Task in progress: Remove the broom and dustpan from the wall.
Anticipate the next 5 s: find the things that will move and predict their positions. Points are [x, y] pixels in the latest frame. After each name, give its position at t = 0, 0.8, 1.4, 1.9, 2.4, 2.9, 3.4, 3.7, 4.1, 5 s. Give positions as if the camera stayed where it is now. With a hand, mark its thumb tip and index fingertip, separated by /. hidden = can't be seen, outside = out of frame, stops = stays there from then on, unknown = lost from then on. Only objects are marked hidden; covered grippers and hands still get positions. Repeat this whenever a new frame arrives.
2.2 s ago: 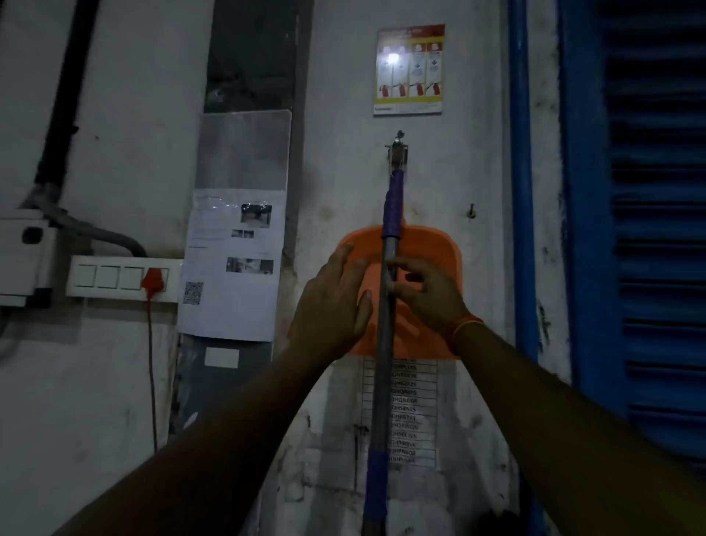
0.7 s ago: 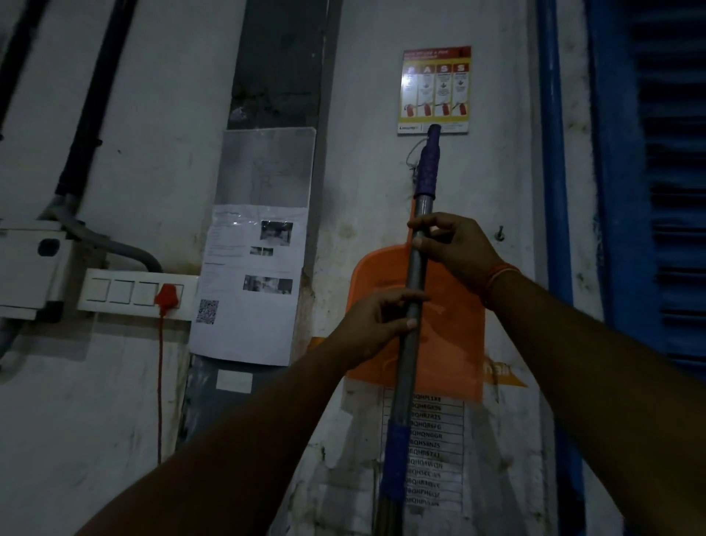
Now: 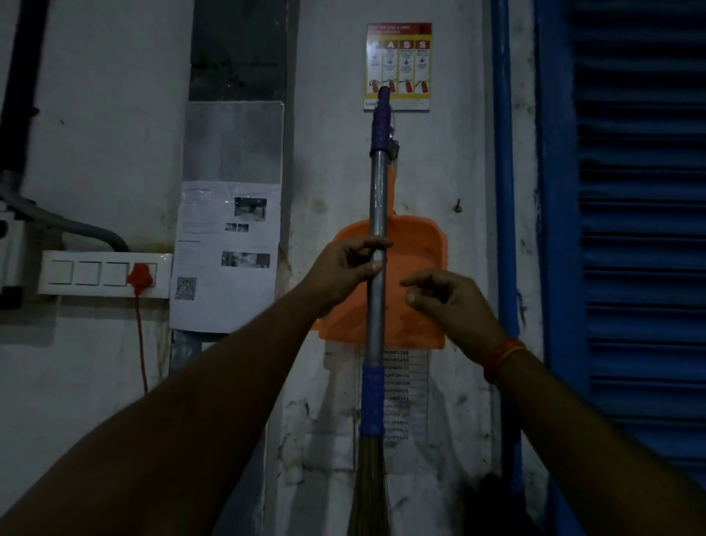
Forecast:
grass broom with purple and metal handle: [374, 381] [350, 384] [390, 323] [401, 312] [457, 345] [521, 438] [584, 462] [610, 467] [617, 490] outside
left hand: [376, 266]/[386, 244] [370, 252]/[379, 229] [357, 279]/[361, 268] [401, 361]/[415, 340] [426, 396]/[445, 388] [477, 467]/[512, 469] [521, 457]/[548, 447] [516, 419]/[515, 380] [540, 432]/[525, 385] [545, 423]/[564, 398]
right hand: [409, 298]/[404, 283] [358, 336]/[349, 305] [392, 276]/[386, 257] [403, 269]/[396, 249] [479, 302]/[478, 282] [596, 466]/[562, 463] [667, 508]/[647, 510] [675, 524]/[658, 519] outside outside/[588, 494]

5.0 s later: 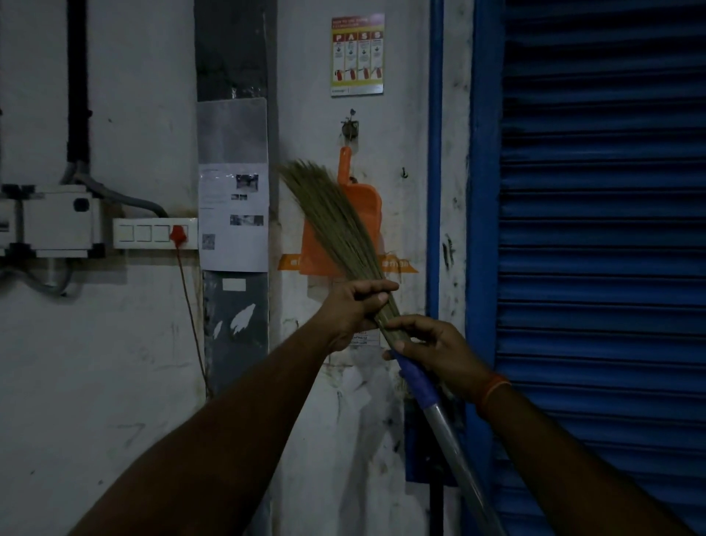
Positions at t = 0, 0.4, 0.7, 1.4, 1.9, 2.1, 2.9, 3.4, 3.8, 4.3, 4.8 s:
grass broom with purple and metal handle: [417, 378] [418, 375] [418, 347] [393, 259] [404, 234] [411, 233] [413, 233] [406, 245] [390, 277] [375, 299] [395, 287]
orange plastic dustpan: [353, 219] [353, 219] [353, 219] [353, 219] [347, 231] [347, 233] [348, 195] [340, 209] [326, 215] [322, 235] [335, 228]
left hand: [385, 300]/[396, 287] [395, 290]/[409, 279] [386, 253]/[398, 247] [337, 192]/[340, 183] [348, 173]/[353, 161] [351, 182]/[356, 168] [352, 144]/[357, 126] [309, 160]/[300, 144] [272, 185]/[256, 174] [256, 213]/[238, 201] [263, 242]/[261, 216]
right hand: [396, 343]/[388, 325] [393, 320]/[384, 310] [402, 293]/[394, 287] [386, 217]/[381, 209] [396, 196]/[392, 190] [403, 197]/[398, 191] [406, 196]/[401, 190] [402, 205]/[397, 195] [370, 232]/[377, 213] [354, 251]/[357, 238] [370, 238]/[370, 227]

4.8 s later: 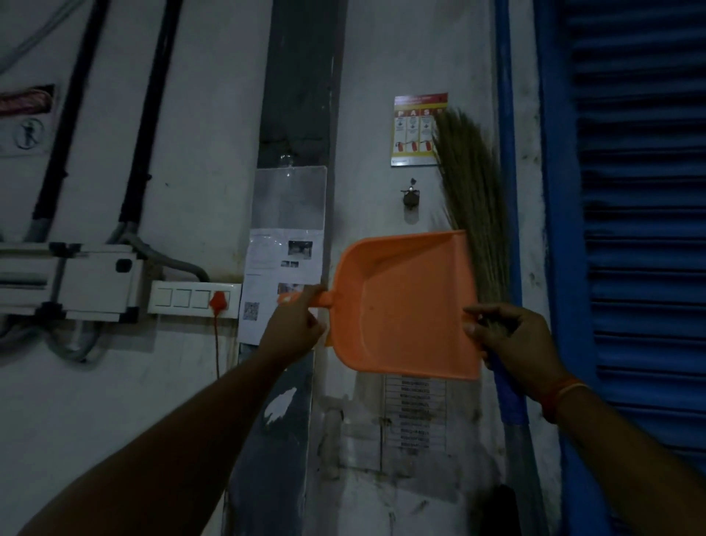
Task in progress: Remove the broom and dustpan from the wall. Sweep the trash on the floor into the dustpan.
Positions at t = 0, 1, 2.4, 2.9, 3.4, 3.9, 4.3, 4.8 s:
grass broom with purple and metal handle: [510, 396] [542, 394] [528, 397] [451, 427] [277, 528] outside hidden hidden
orange plastic dustpan: [402, 304] [418, 326] [393, 337] [316, 378] [126, 408] outside hidden hidden
left hand: [324, 321]/[324, 289] [334, 359]/[344, 351] [304, 392]/[319, 389] [262, 474]/[279, 462] outside unknown
right hand: [468, 327]/[466, 312] [490, 333]/[485, 321] [476, 336]/[470, 319] [411, 361]/[407, 344] [238, 439]/[236, 414] outside unknown

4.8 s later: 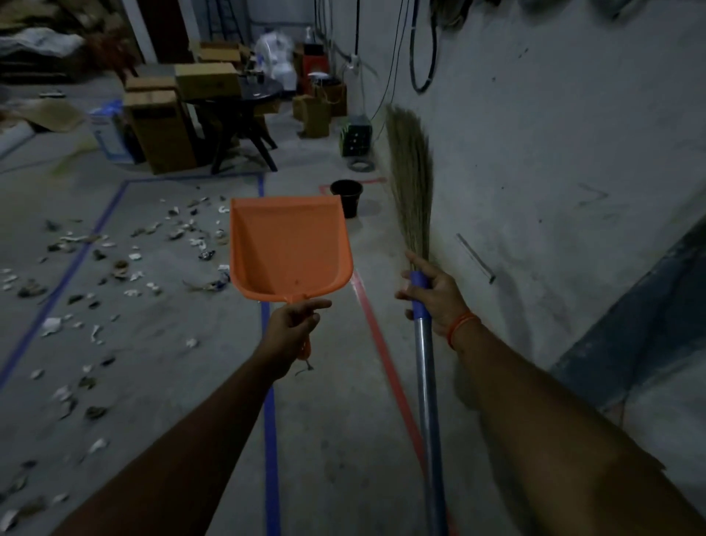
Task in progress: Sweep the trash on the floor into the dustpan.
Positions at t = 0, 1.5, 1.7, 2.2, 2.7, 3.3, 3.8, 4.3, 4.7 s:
grass broom with purple and metal handle: [421, 301] [391, 344] [381, 358] [357, 361] [317, 345] [249, 441] outside outside outside
orange plastic dustpan: [291, 250] [276, 354] [274, 363] [258, 381] [211, 428] outside outside outside outside
left hand: [314, 315]/[326, 303] [299, 417]/[306, 401] [298, 424]/[304, 408] [284, 436]/[286, 420] [247, 478]/[249, 459] outside outside outside outside
right hand: [402, 289]/[407, 256] [398, 402]/[391, 386] [392, 416]/[385, 398] [381, 408]/[370, 397] [344, 391]/[334, 383] [303, 479]/[287, 474] outside outside outside

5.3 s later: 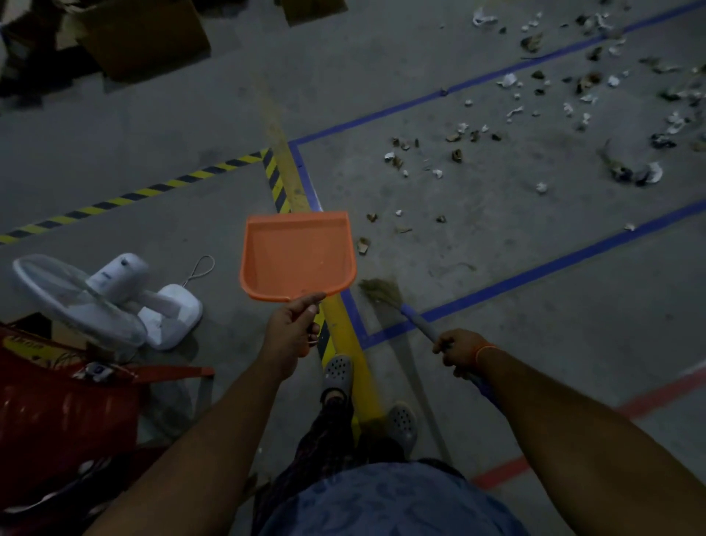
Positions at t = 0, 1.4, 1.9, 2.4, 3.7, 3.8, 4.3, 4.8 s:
grass broom with purple and metal handle: [410, 314] [365, 276] [384, 252] [373, 198] [446, 210] [453, 214] [494, 207] [539, 291]
orange plastic dustpan: [298, 259] [278, 238] [279, 227] [269, 195] [371, 145] [375, 147] [389, 178] [428, 244]
left hand: [313, 308]/[323, 296] [290, 285]/[299, 273] [288, 273]/[297, 262] [279, 242]/[288, 232] [382, 185]/[387, 178] [386, 188]/[391, 180] [404, 225]/[410, 214] [448, 291]/[452, 279]
right hand: [452, 361]/[440, 357] [399, 327]/[387, 315] [413, 295]/[402, 293] [402, 265]/[392, 258] [505, 255]/[492, 252] [511, 258]/[498, 255] [545, 263]/[532, 258] [608, 349]/[591, 344]

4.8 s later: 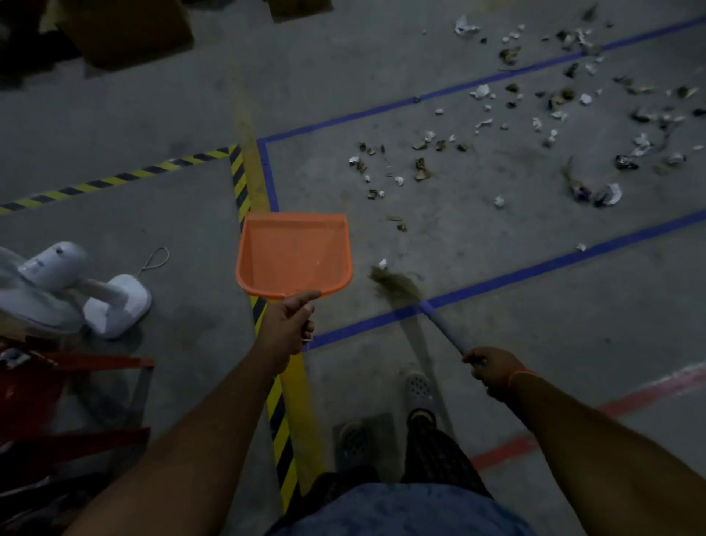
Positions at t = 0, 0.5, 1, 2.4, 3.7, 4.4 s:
grass broom with purple and metal handle: [428, 309] [437, 243] [445, 186] [395, 98] [362, 28] outside
orange plastic dustpan: [293, 257] [343, 207] [336, 167] [272, 46] outside outside
small crumpled white paper scrap: [382, 264] [437, 218] [437, 218] [437, 218] hidden hidden
left hand: [309, 305]/[317, 293] [357, 260]/[363, 249] [349, 216]/[355, 207] [276, 83]/[284, 75] outside outside
right hand: [480, 372]/[468, 365] [482, 299]/[469, 295] [463, 250]/[453, 243] [378, 137]/[380, 135] [362, 60]/[360, 60] [389, 11]/[389, 11]

